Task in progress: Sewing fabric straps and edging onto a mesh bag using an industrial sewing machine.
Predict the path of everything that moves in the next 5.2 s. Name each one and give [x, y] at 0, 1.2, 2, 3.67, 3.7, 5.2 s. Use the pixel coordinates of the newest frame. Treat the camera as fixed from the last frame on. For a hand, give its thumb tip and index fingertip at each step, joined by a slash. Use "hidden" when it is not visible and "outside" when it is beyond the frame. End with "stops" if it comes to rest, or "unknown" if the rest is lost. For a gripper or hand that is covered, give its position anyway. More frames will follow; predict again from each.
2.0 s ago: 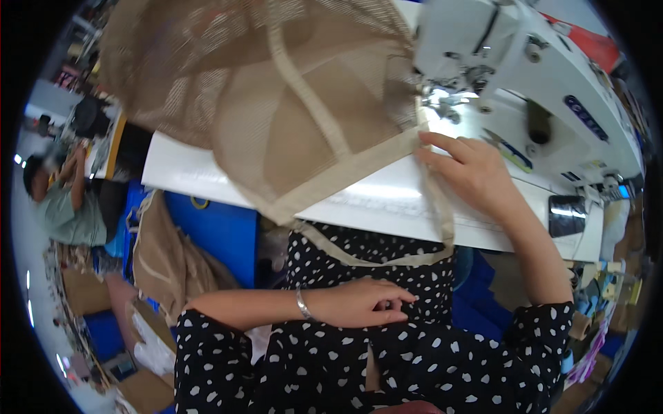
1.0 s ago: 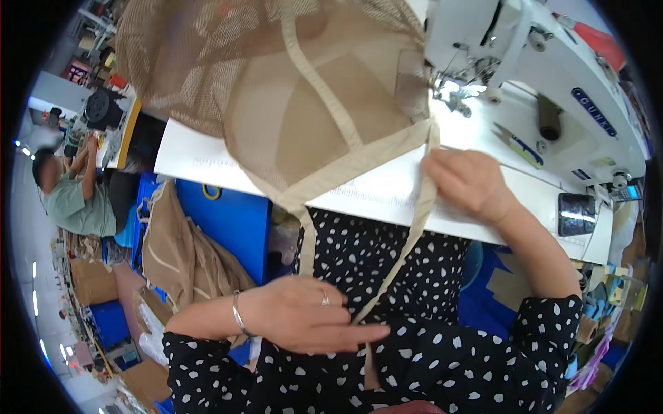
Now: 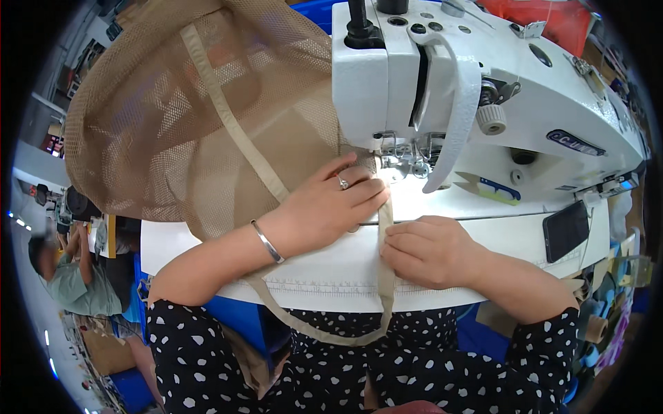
tan mesh bag with straps: [223, 119] [227, 117] [228, 123] [187, 215] [187, 216] [206, 230]
left hand: [357, 214]/[387, 194] [356, 225]/[384, 203] [355, 225]/[385, 200] [315, 261]/[291, 212] [317, 263]/[292, 215] [379, 331]/[402, 298]
right hand: [399, 264]/[393, 255] [395, 247]/[393, 237] [395, 247]/[392, 238] [393, 240]/[387, 228] [393, 239]/[386, 227] [400, 216]/[391, 190]

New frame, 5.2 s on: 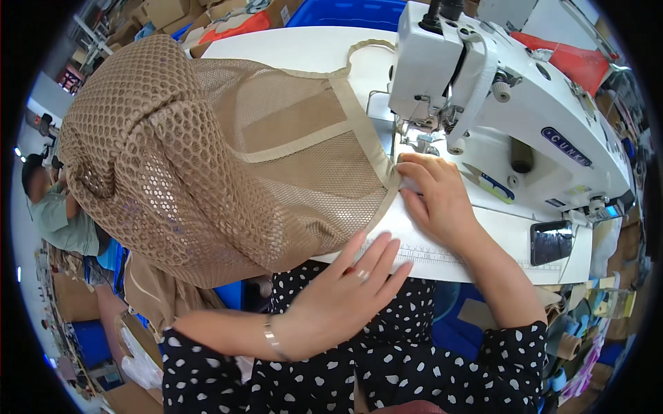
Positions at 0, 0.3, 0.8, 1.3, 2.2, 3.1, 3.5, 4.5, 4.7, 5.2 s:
tan mesh bag with straps: [223, 166] [227, 140] [244, 153] [253, 172] [241, 140] [265, 131] [268, 132] [273, 103] stops
left hand: [372, 295]/[400, 264] [276, 252]/[312, 228] [345, 274]/[337, 258] [350, 259]/[336, 255] [364, 233]/[383, 212] [329, 225]/[342, 214] [366, 215]/[358, 207] [368, 176]/[367, 170] [372, 169]/[369, 163] [375, 165]/[375, 160]
right hand: [407, 191]/[404, 166] [401, 198]/[394, 178] [387, 231]/[378, 198] [392, 235]/[378, 216] [401, 220]/[399, 201] [402, 193]/[398, 168] [404, 193]/[403, 175] [412, 184]/[406, 155] stops

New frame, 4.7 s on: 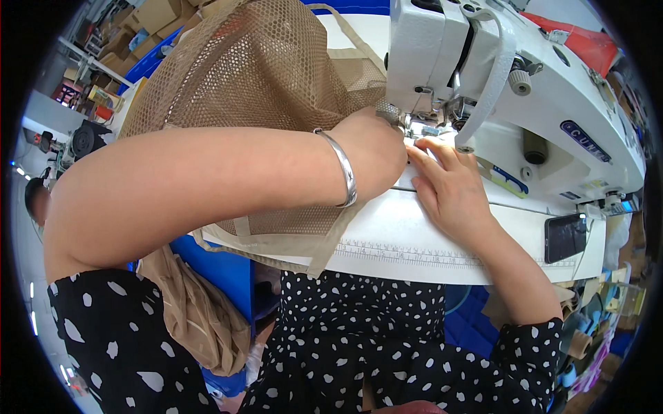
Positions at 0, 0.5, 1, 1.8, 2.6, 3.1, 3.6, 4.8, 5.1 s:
tan mesh bag with straps: [264, 103] [264, 106] [262, 106] [261, 104] outside hidden hidden hidden hidden
tan mesh bag with straps: [194, 310] [194, 310] [194, 310] [194, 310] [194, 310] [194, 310] [187, 305] [188, 186] [78, 293]
left hand: [375, 166]/[371, 159] [378, 161]/[378, 155] [377, 153]/[376, 148] [374, 154]/[379, 142] unknown
right hand: [420, 180]/[412, 147] [420, 181]/[412, 147] [465, 118]/[459, 130] [448, 144]/[448, 157] [438, 146]/[441, 152] [460, 131]/[455, 140] [466, 117]/[467, 122] outside [344, 295]/[305, 298]

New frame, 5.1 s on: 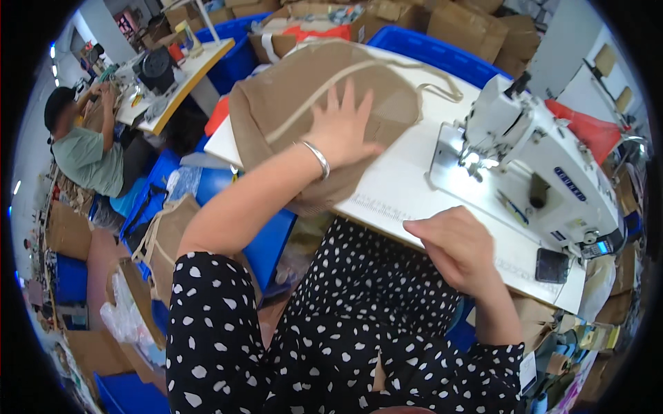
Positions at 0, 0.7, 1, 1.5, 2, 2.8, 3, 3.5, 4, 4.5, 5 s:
tan mesh bag with straps: [321, 114] [319, 127] [319, 121] [321, 99] [315, 113] [355, 116] [366, 121] [384, 112] [394, 104] [395, 108] [391, 109]
left hand: [376, 145]/[368, 95] [383, 197]/[395, 153] [363, 170]/[384, 154] [340, 164]/[370, 135] [239, 157]/[286, 157] [368, 205]/[390, 180] [391, 208]/[408, 194] [414, 202]/[436, 182] [423, 185]/[449, 173] [431, 185]/[451, 175] [431, 189]/[450, 177]
right hand: [426, 239]/[410, 228] [373, 255]/[377, 225] [438, 208]/[444, 191] [301, 175]/[307, 155] [352, 219]/[334, 214] [442, 169]/[432, 146] [437, 182]/[428, 157] [450, 198]/[443, 183] [461, 196]/[454, 178] stops

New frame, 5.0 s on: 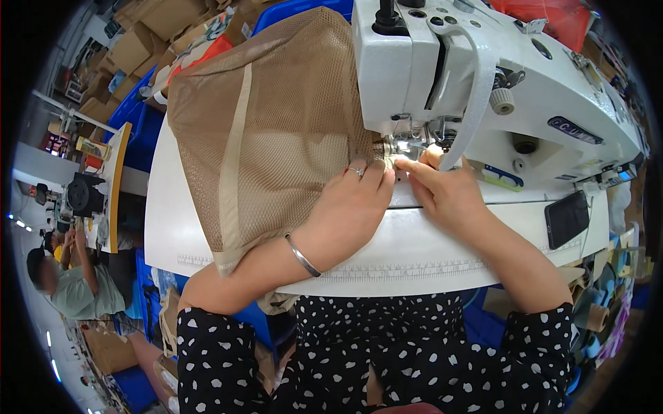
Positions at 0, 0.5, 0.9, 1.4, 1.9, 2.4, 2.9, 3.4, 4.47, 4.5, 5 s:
tan mesh bag with straps: [269, 129] [272, 134] [276, 162] [264, 180] [264, 170] [265, 152] [266, 115] [270, 106] [275, 100] stops
left hand: [369, 202]/[389, 171] [359, 212]/[377, 175] [356, 284]/[363, 259] [365, 245]/[388, 204] [374, 242]/[386, 191] [355, 229]/[388, 200] [359, 197]/[389, 183] [374, 199]/[395, 178] [364, 210]/[392, 191] stops
right hand: [417, 177]/[401, 162] [418, 177]/[403, 160] [395, 232]/[377, 216] [408, 247]/[392, 234] [411, 230]/[400, 217] [401, 237]/[409, 227] [408, 228]/[405, 221] stops

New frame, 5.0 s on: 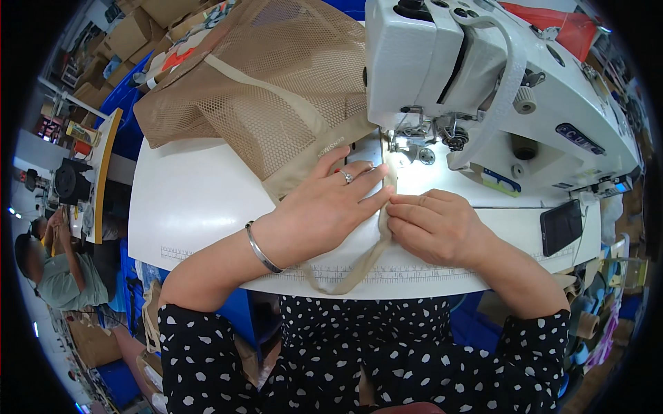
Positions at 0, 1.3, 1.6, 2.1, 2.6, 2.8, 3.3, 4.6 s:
tan mesh bag with straps: [271, 88] [270, 86] [271, 86] [259, 81] [231, 157] [221, 227] [216, 233] [245, 247]
left hand: [359, 210]/[387, 189] [366, 212]/[388, 179] [375, 203]/[386, 178] [250, 154]/[266, 113] [258, 219]/[242, 210] [322, 283]/[324, 237] [365, 228]/[382, 182] [371, 215]/[387, 187]
right hand: [403, 232]/[400, 222] [409, 201]/[397, 185] [409, 192]/[397, 172] [408, 196]/[397, 170] [374, 211]/[356, 186] [381, 222]/[369, 197] [390, 255]/[377, 241] [388, 204]/[389, 174]

